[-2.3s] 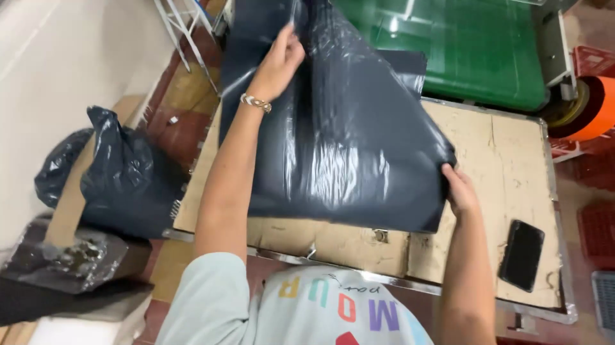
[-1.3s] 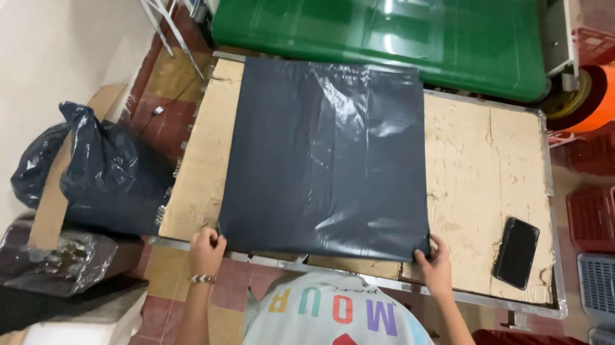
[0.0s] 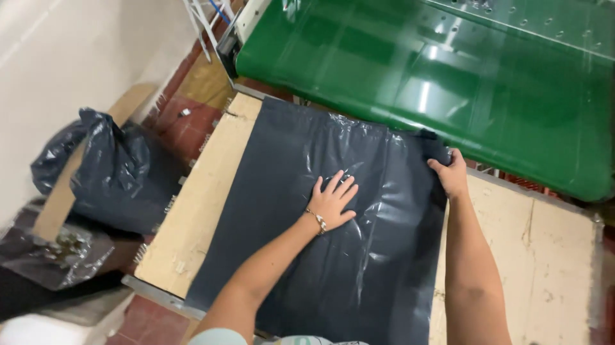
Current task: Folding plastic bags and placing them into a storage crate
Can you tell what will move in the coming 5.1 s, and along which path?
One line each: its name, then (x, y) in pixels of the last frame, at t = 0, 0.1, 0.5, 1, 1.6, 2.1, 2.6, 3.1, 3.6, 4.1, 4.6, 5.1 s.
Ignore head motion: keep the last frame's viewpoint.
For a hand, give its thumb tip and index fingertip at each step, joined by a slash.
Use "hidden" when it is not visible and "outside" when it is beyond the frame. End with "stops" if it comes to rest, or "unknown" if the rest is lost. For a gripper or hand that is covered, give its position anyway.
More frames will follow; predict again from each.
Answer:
black plastic bag: (332, 225) (332, 224) (328, 237) (320, 257) (314, 262) (317, 266) (319, 279) (325, 276) (326, 274) (325, 274) (327, 276) (315, 307)
left hand: (352, 213)/(356, 186) (348, 209)/(352, 182) (294, 180)/(293, 155) (239, 172)/(247, 155) (306, 197)/(305, 171) (248, 164)/(256, 163) (221, 206)/(224, 213) (250, 290)/(257, 269) (261, 255)/(244, 227) (314, 268)/(315, 227) (247, 294)/(252, 262) (304, 298)/(304, 298)
right hand: (427, 161)/(439, 155) (423, 168)/(433, 160) (438, 204)/(447, 196) (426, 236)/(426, 228) (371, 227)/(383, 200) (418, 220)/(419, 213) (461, 290)/(457, 302) (370, 342)/(381, 327) (367, 306)/(402, 287) (328, 263)/(358, 238) (356, 306)/(379, 285) outside/(279, 333)

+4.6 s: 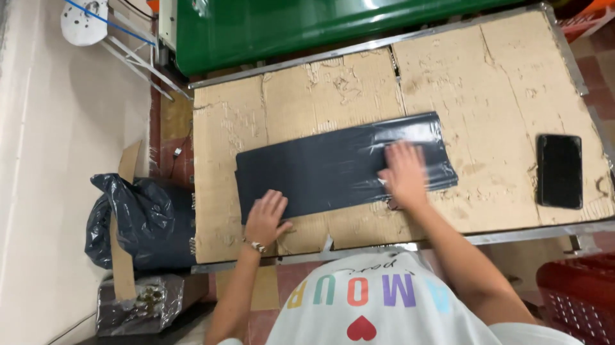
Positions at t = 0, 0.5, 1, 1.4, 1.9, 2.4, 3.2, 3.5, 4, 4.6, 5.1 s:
black plastic bag: (344, 168) (351, 201) (385, 173) (387, 172) (431, 189) outside outside outside outside outside hidden
left hand: (293, 220)/(282, 195) (339, 200)/(340, 202) (328, 172)/(323, 177) (341, 161)/(328, 165) (408, 163)/(404, 154) outside outside outside outside (478, 285)/(483, 283) (354, 233)/(355, 235)
right hand: (378, 173)/(388, 148) (338, 246)/(332, 231) (384, 216)/(382, 211) (392, 208)/(391, 209) (433, 226)/(447, 215) outside outside outside outside (607, 272)/outside (433, 173)/(445, 159)

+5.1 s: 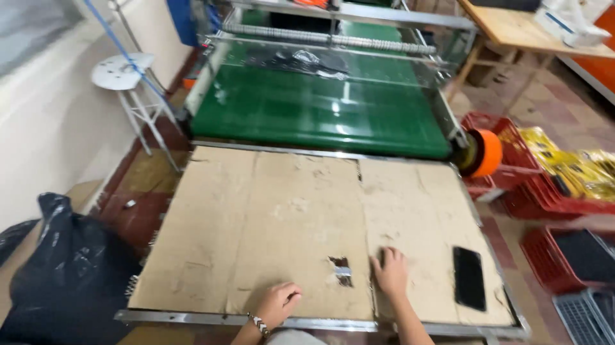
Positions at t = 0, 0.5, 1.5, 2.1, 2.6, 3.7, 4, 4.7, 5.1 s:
black plastic bag: (300, 61) (300, 61) (300, 61) (300, 61) (300, 61) (300, 61) (300, 61) (292, 117) (284, 196)
left hand: (299, 293)/(300, 295) (271, 228)/(272, 229) (274, 230)/(272, 234) (276, 230)/(273, 232) (276, 230)/(274, 233) (282, 157)/(289, 165) (273, 147)/(287, 152) (276, 153)/(280, 156) (270, 307)/(263, 310)
right hand: (372, 256)/(382, 248) (343, 245)/(353, 234) (343, 240)/(348, 230) (344, 241)/(348, 232) (344, 242)/(348, 233) (343, 243)/(348, 232) (343, 243)/(347, 232) (360, 200)/(354, 201) (365, 232)/(375, 217)

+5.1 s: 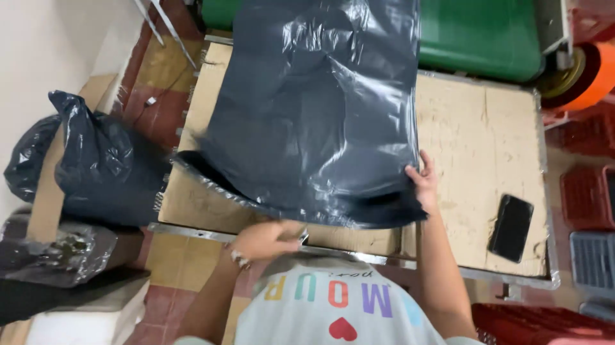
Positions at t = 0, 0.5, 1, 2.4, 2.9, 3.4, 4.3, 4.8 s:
black plastic bag: (315, 115) (306, 136) (313, 140) (315, 173) (330, 86) (331, 76) (337, 128) (340, 124)
left hand: (295, 240)/(287, 238) (210, 162)/(185, 157) (213, 173)/(209, 174) (169, 209)/(167, 197) (210, 46)/(218, 43) (235, 135)/(228, 138) (332, 166)/(333, 142) (330, 118)/(325, 92)
right hand: (405, 164)/(420, 146) (382, 172)/(393, 170) (382, 176)/(388, 176) (501, 248)/(499, 244) (482, 104)/(493, 76) (422, 150)/(424, 159) (332, 184)/(336, 163) (384, 106)/(394, 88)

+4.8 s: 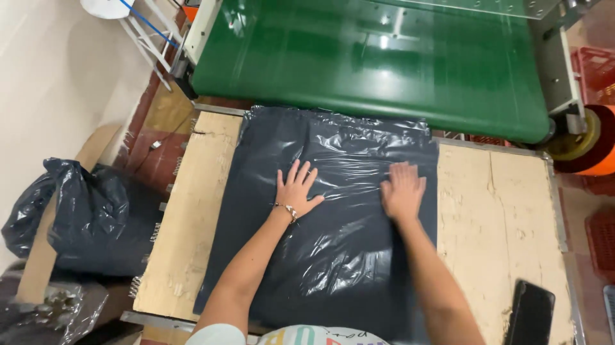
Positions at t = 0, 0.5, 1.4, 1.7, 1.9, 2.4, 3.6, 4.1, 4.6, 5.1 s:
black plastic bag: (327, 225) (327, 221) (320, 246) (317, 247) (320, 246) (325, 239) (323, 242) (325, 244) (328, 241) (341, 259)
left hand: (323, 199)/(317, 171) (324, 187)/(321, 162) (217, 181)/(219, 167) (296, 186)/(295, 165) (269, 182)/(269, 163) (205, 191)/(216, 192) (269, 238)/(250, 215) (292, 226)/(276, 196) (261, 276)/(260, 272) (297, 233)/(298, 244)
right hand: (380, 183)/(390, 165) (407, 158)/(422, 156) (436, 215)/(429, 211) (357, 205)/(362, 180) (397, 201)/(402, 181) (454, 214)/(452, 218) (379, 255)/(402, 233) (357, 229)/(378, 204) (292, 296)/(297, 262) (333, 296)/(329, 297)

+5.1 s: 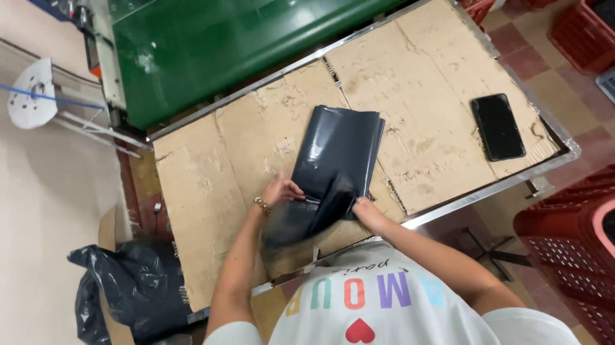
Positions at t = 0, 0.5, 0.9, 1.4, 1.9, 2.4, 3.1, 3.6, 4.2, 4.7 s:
black plastic bag: (332, 172) (342, 162) (352, 163) outside outside outside outside outside outside outside
left hand: (285, 176)/(294, 185) (300, 169)/(293, 177) (331, 140)/(323, 133) outside outside outside outside outside outside (459, 242)/(460, 229)
right hand: (340, 203)/(339, 207) (365, 202)/(369, 200) (386, 222)/(390, 212) outside outside outside outside outside outside outside

